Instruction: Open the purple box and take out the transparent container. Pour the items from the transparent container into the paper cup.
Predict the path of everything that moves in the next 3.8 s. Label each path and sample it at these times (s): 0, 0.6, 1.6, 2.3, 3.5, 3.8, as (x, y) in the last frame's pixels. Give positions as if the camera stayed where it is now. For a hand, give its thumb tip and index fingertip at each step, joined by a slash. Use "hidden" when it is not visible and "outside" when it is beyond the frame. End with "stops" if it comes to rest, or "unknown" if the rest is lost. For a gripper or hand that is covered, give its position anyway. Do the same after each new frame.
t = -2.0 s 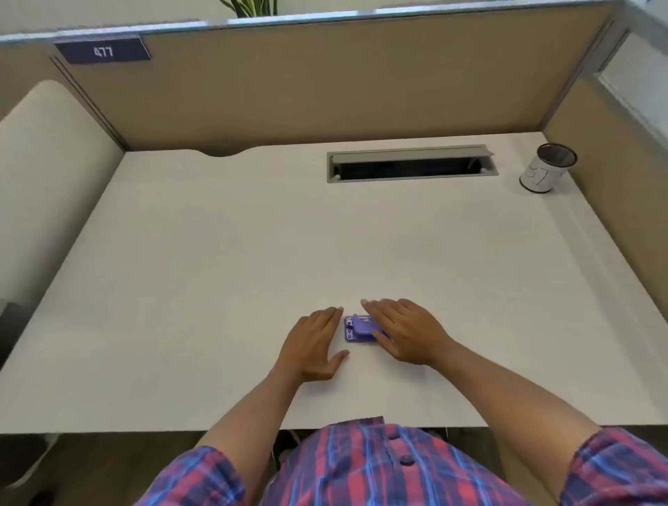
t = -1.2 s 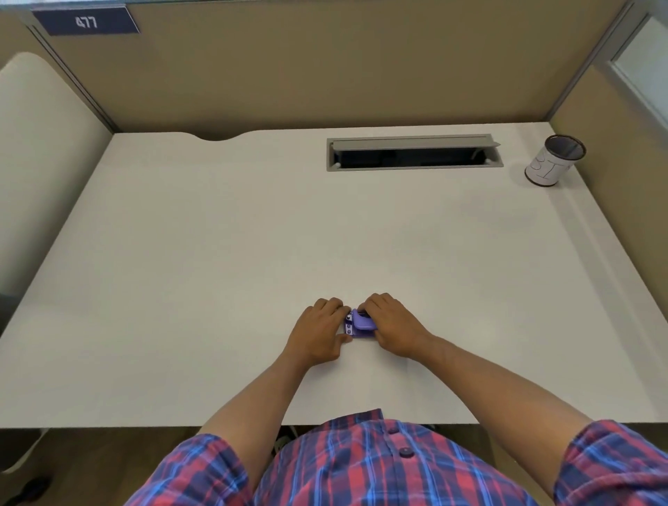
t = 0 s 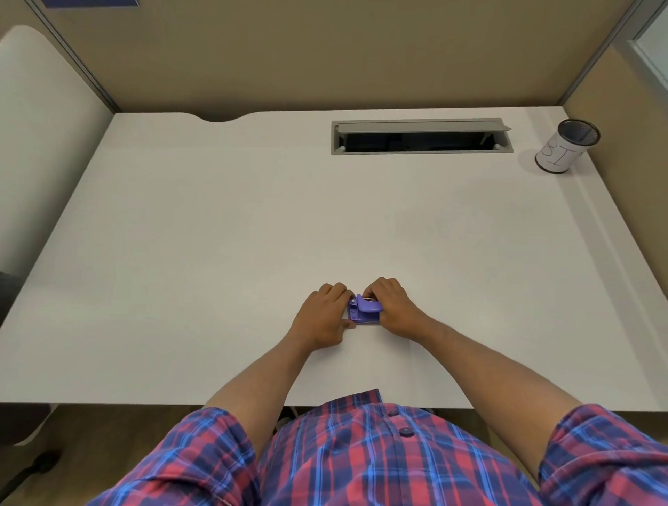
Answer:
purple hole punch: (367, 310) (366, 305) (412, 293) (432, 300) (426, 307) (425, 308)
transparent plastic tray: hidden hidden (370, 307) (371, 307) (379, 294) (398, 277)
left hand: (352, 326)/(350, 300) (351, 323)/(348, 298) (353, 322)/(348, 298) (354, 323)/(349, 300) (359, 310)/(352, 288) (376, 290)/(372, 269)
right hand: (386, 311)/(370, 300) (391, 308)/(370, 297) (425, 293)/(430, 292) (454, 330)/(451, 314) (408, 284)/(402, 272) (427, 278)/(421, 272)

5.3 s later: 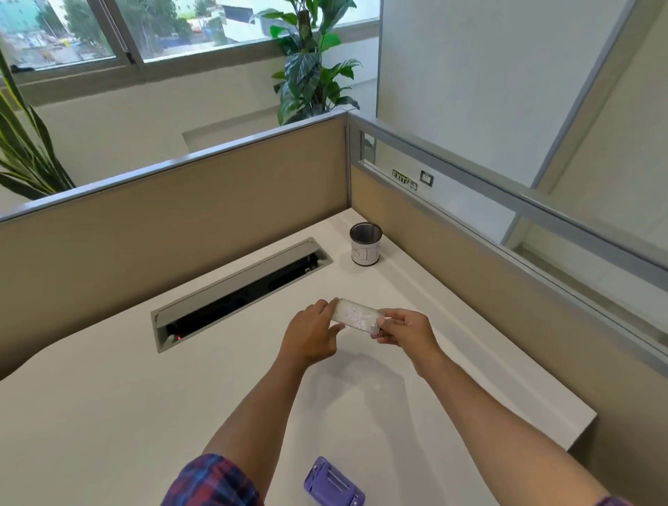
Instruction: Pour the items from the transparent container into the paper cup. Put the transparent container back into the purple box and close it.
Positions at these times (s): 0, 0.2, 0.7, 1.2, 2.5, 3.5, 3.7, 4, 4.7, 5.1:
purple hole punch: (334, 485) (334, 485) (334, 485) (334, 485) (334, 485) (334, 485) (334, 485) (334, 485) (326, 473) (326, 470)
transparent plastic tray: (357, 316) (369, 285) (379, 238) (376, 228) (364, 230) (369, 334) (344, 366) (307, 408) outside outside
left hand: (342, 324)/(337, 298) (351, 291)/(346, 268) (371, 260)/(355, 233) (372, 266)/(357, 238) (372, 275)/(359, 240) (367, 353)/(348, 311) (343, 388)/(329, 347) (302, 443)/(292, 397) outside outside
right hand: (380, 322)/(380, 316) (389, 292)/(387, 288) (396, 247)/(397, 244) (393, 224)/(390, 224) (375, 232)/(376, 233) (391, 326)/(389, 324) (368, 355)/(367, 351) (333, 390)/(331, 389) outside/(317, 471) outside/(322, 475)

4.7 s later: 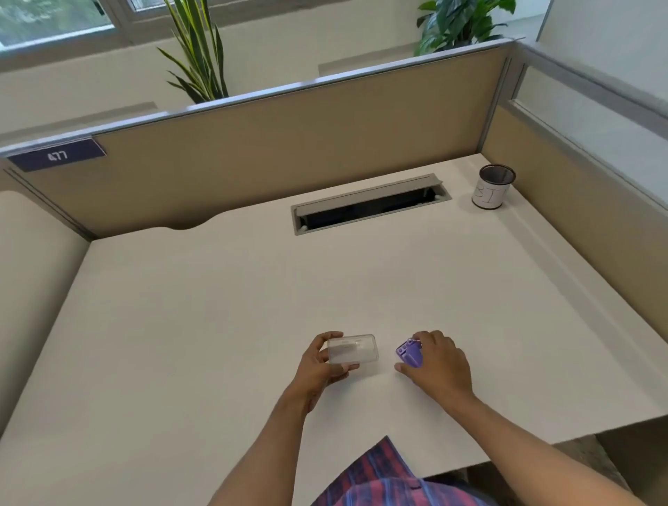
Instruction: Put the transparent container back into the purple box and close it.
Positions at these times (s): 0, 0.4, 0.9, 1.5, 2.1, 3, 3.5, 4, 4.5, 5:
purple hole punch: (412, 354) (412, 354) (356, 357) (356, 355) (354, 354) (348, 364) (350, 371) (350, 372) (342, 347) (348, 352)
left hand: (347, 375)/(345, 341) (341, 387)/(339, 350) (348, 383)/(348, 347) (349, 385)/(351, 345) (338, 366)/(340, 343) (328, 365)/(331, 352) (322, 361)/(326, 366) (334, 352)/(328, 361) (316, 340)/(317, 352) (321, 354)/(327, 356)
right hand: (397, 365)/(414, 340) (404, 367)/(416, 345) (352, 374)/(348, 343) (351, 375)/(345, 343) (345, 374)/(341, 345) (340, 357)/(340, 357) (326, 351)/(324, 356) (339, 350)/(334, 354) (349, 337)/(345, 341) (358, 344)/(364, 349)

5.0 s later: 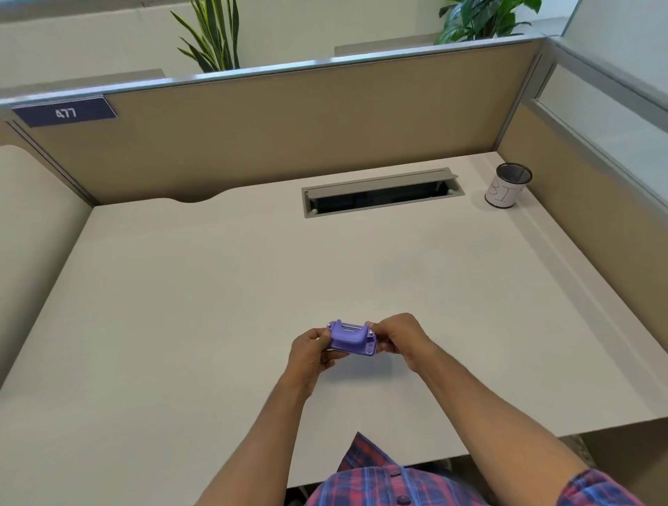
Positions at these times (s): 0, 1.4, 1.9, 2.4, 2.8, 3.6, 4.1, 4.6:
purple hole punch: (352, 338) (347, 345) (350, 361) (354, 369) (354, 369) (354, 368) (353, 365) (357, 363)
left hand: (328, 337)/(335, 340) (322, 354)/(329, 350) (328, 374)/(331, 381) (329, 382)/(335, 386) (331, 380)/(334, 385) (331, 380)/(333, 384) (329, 378)/(331, 383) (322, 374)/(325, 380)
right hand: (366, 330)/(372, 336) (355, 346)/(355, 345) (362, 364)/(381, 366) (374, 364)/(380, 366) (377, 364)/(381, 369) (375, 362)/(380, 363) (375, 359)/(379, 359) (371, 370)/(375, 354)

